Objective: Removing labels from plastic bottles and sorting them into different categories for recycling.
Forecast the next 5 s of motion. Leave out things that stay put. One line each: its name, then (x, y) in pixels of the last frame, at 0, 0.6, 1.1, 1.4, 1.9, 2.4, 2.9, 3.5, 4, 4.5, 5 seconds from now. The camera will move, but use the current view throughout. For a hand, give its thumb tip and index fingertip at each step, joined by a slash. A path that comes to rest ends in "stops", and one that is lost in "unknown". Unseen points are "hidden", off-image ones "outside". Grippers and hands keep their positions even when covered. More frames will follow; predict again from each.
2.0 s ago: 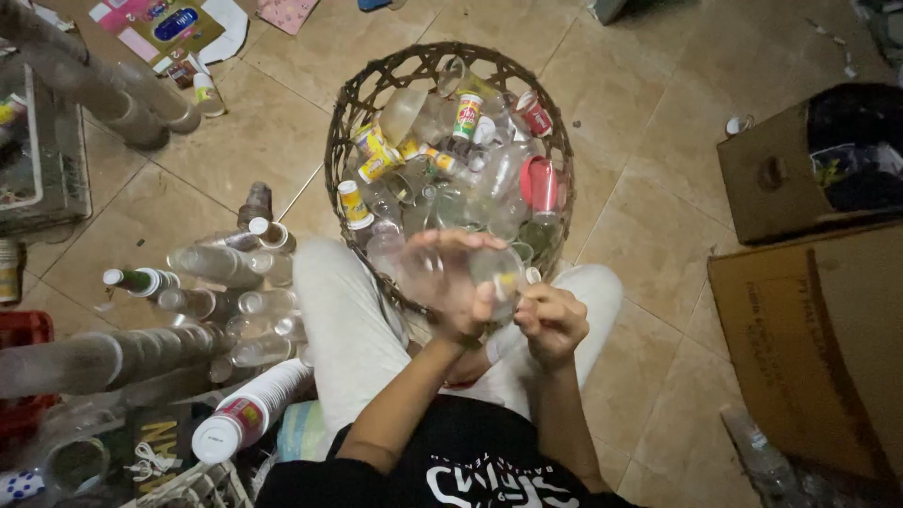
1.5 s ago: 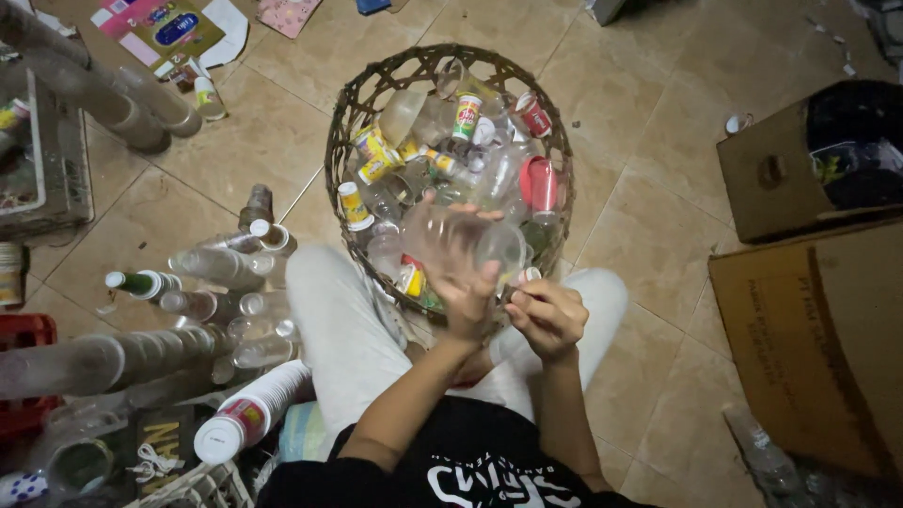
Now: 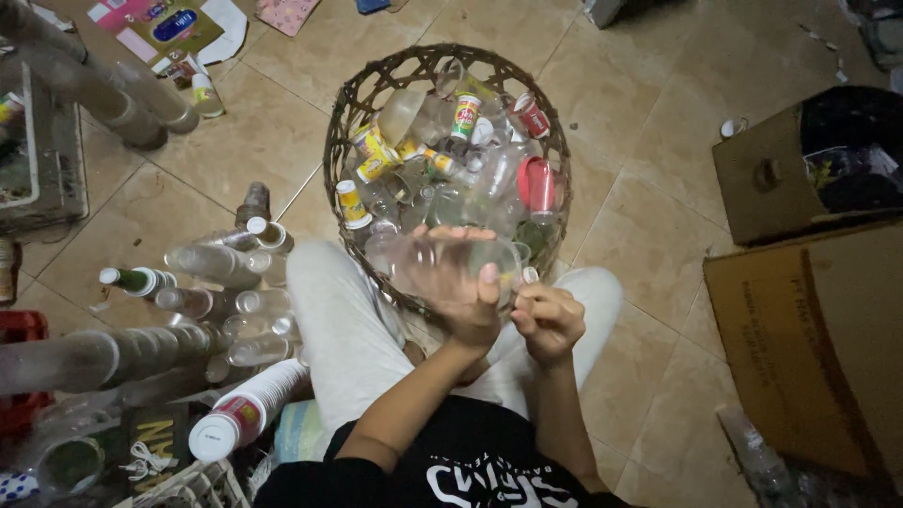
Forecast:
clear plastic cup: (454, 272) (462, 275) (464, 271) (469, 270) (488, 252) (497, 253) (489, 247) (482, 244) (480, 242) (475, 243) (486, 254)
red-handled utility knife: (516, 303) (519, 307) (519, 302) (519, 307) (513, 296) (512, 295) (514, 288) (517, 284) (520, 282) (523, 280) (621, 268)
left hand: (502, 259)/(474, 231) (498, 276)/(432, 231) (496, 269)/(430, 228) (496, 272)/(442, 229) (494, 254)/(479, 211) (511, 256)/(491, 216) (508, 251)/(480, 212) (511, 253)/(480, 215) (514, 253)/(477, 216) (514, 256)/(475, 224) (510, 267)/(489, 239)
right hand: (512, 311)/(528, 313) (520, 314)/(531, 311) (523, 308)/(530, 310) (526, 313)/(531, 309) (508, 309)/(521, 304) (505, 308)/(518, 301) (511, 283)/(516, 286) (517, 278)/(520, 280) (524, 274)/(524, 278) (526, 270)/(525, 274) (621, 273)/(622, 275)

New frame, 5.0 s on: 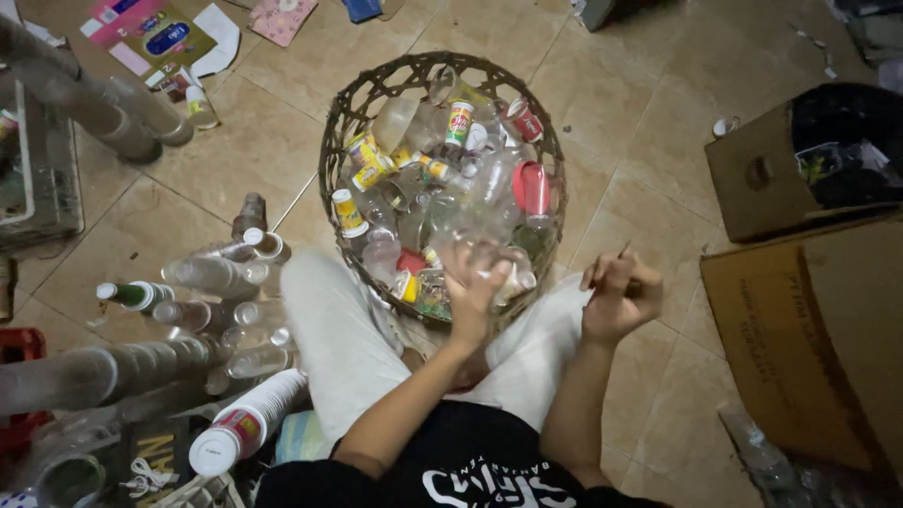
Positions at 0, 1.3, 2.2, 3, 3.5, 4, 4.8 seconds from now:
clear plastic cup: (481, 257) (466, 233) (467, 255) (457, 252) (472, 258) (459, 256) (442, 252)
red-handled utility knife: (617, 268) (504, 310) (519, 295) (508, 284) (531, 291) (513, 286) (491, 281)
left hand: (505, 269)/(484, 242) (456, 255)/(457, 191) (460, 261)/(447, 216) (451, 229)/(452, 219) (459, 241)/(480, 215) (433, 233)/(452, 215) (413, 221)/(428, 217)
right hand: (616, 273)/(617, 275) (515, 312)/(510, 300) (508, 294)/(513, 285) (506, 287)/(503, 272) (519, 295)/(520, 283) (505, 290)/(504, 274) (484, 285)/(484, 269)

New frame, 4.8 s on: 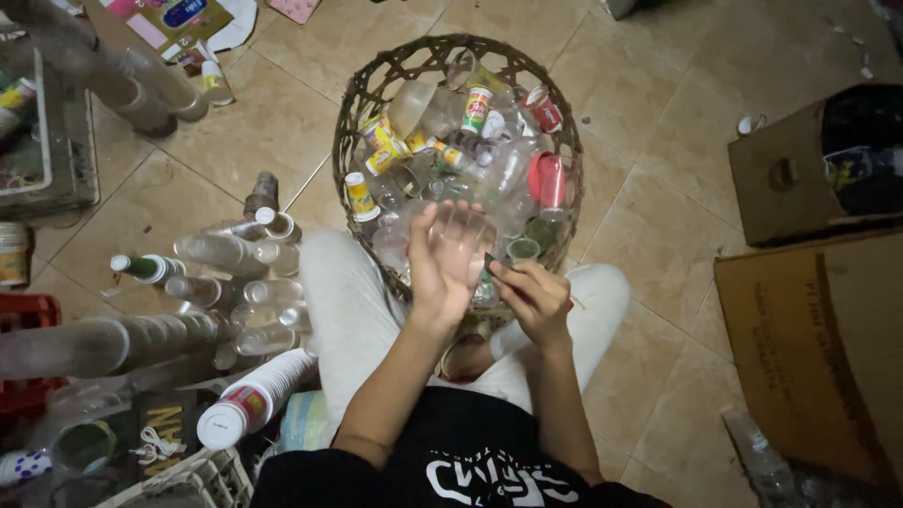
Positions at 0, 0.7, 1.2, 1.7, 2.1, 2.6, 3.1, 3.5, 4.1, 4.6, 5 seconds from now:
clear plastic cup: (456, 243) (442, 235) (448, 230) (413, 214) (248, 274) (282, 323) (296, 315) stops
red-handled utility knife: (504, 275) (499, 270) (515, 272) (515, 273) (503, 276) (478, 283) (478, 285) (486, 284) (497, 283) (501, 275) (505, 266)
left hand: (429, 210)/(444, 207) (420, 214)/(439, 201) (424, 203)/(453, 197) (373, 194)/(401, 186) (238, 272)/(222, 259) (293, 314)/(255, 318) (319, 322)/(281, 313) (313, 326)/(289, 314) (274, 243)/(258, 236) (413, 229)/(402, 216) (408, 233)/(390, 215)
right hand: (496, 278)/(497, 262) (489, 271)/(491, 260) (497, 272)/(498, 256) (496, 273)/(491, 255) (485, 286)/(490, 276) (461, 291)/(465, 281) (461, 290)/(466, 274) (472, 290)/(472, 271) (482, 285)/(491, 270) (486, 278)/(489, 261) (490, 269)/(490, 253)

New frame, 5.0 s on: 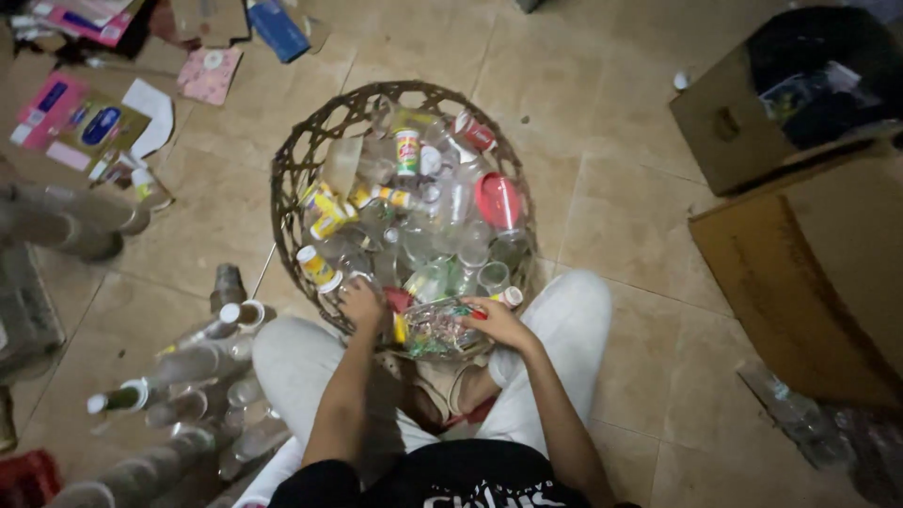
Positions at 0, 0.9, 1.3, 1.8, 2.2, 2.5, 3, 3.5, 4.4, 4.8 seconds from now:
red-handled utility knife: (474, 313) (478, 297) (480, 318) (480, 338) (452, 348) (431, 352) (401, 381) (403, 378) (445, 346) (475, 330)
round clear plastic container: (429, 268) (418, 280) (430, 306) (424, 313) (411, 339) (371, 342) outside outside hidden hidden
small yellow and pink cup: (504, 298) (504, 298) (504, 298) (504, 298) (504, 298) (504, 298) (504, 298) (504, 298) (504, 298) (482, 314)
left hand: (380, 292)/(358, 280) (392, 306)/(390, 296) (401, 359)/(408, 344) (391, 359)/(345, 325) (361, 351)/(392, 331) (337, 378)/(336, 357) outside outside (345, 364)/(325, 354) (379, 279)/(353, 267)
right hand: (459, 322)/(457, 303) (456, 301)/(456, 279) (452, 315)/(454, 295) (452, 327)/(455, 311) (431, 369)/(423, 344) (412, 378)/(391, 342) (388, 403)/(362, 374) (391, 401)/(366, 370) (426, 362)/(412, 331) (457, 339)/(451, 313)

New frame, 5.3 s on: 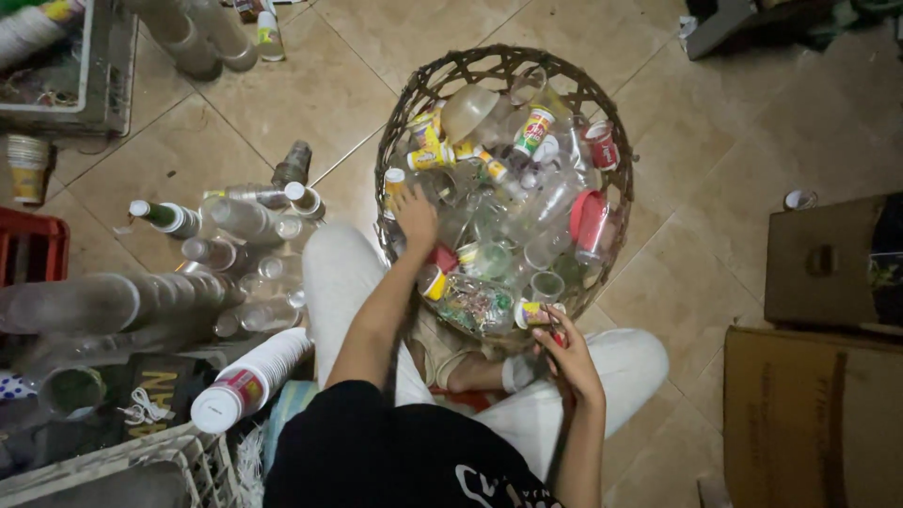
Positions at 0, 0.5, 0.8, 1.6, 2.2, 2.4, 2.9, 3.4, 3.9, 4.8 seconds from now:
red-handled utility knife: (559, 336) (555, 337) (556, 333) (576, 384) (606, 339) (631, 345) (627, 368) (569, 388) (537, 397) (521, 401)
yellow-labelled white Ale-Ale cup: (397, 190) (402, 188) (405, 176) (496, 319) (545, 339) (558, 317) (558, 331) (520, 395) (469, 426) (461, 417)
small yellow and pink cup: (538, 315) (550, 320) (553, 319) (562, 397) stops
left hand: (429, 204)/(414, 183) (415, 186)/(412, 179) (419, 186)/(419, 173) (461, 298)/(487, 262) (516, 332)/(566, 276) (574, 321)/(586, 286) (579, 345)/(556, 295) (553, 376)/(510, 290) (506, 370)/(450, 329) (482, 364)/(437, 329)
right hand: (537, 335)/(542, 309) (532, 334)/(536, 308) (532, 333)/(534, 306) (555, 361)/(568, 328) (571, 316)/(583, 308) (592, 315)/(601, 315) (608, 328)/(616, 341) (557, 390)/(584, 369) (523, 397)/(538, 394) (504, 402)/(523, 399)

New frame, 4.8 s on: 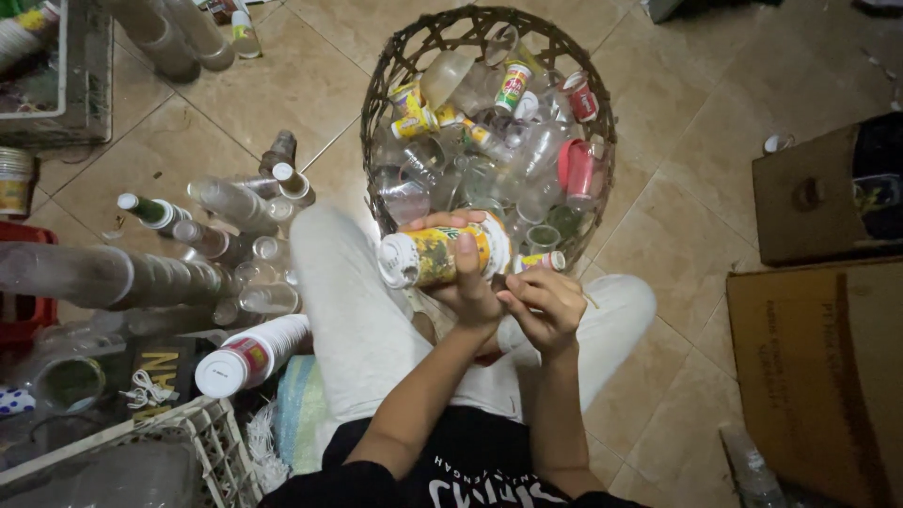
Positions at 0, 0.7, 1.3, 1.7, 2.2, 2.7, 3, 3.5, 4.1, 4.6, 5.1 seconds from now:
red-handled utility knife: (511, 288) (509, 283) (528, 278) (543, 288) (544, 291) (552, 275) (537, 273) (526, 279) (532, 282) (543, 277) (554, 288)
yellow-labelled white Ale-Ale cup: (444, 253) (443, 247) (464, 255) (478, 259) (475, 259) (490, 247) (490, 216) (468, 239) (469, 239) (484, 241) (490, 247)
left hand: (466, 238)/(421, 216) (462, 231)/(424, 211) (486, 243)/(447, 218) (507, 250)/(467, 222) (500, 258)/(467, 220) (523, 263)/(472, 204) (497, 230)/(477, 191) (507, 230)/(448, 202) (504, 236)/(443, 206) (521, 238)/(464, 196) (531, 255)/(490, 203)
right hand: (496, 292)/(512, 284) (497, 286)/(515, 281) (523, 286)/(540, 283) (537, 286)/(550, 284) (536, 297)/(550, 297) (546, 285)/(559, 287) (529, 278)/(546, 278) (516, 283)/(534, 284) (526, 284)/(539, 285) (538, 277)/(547, 281) (548, 287)/(556, 290)

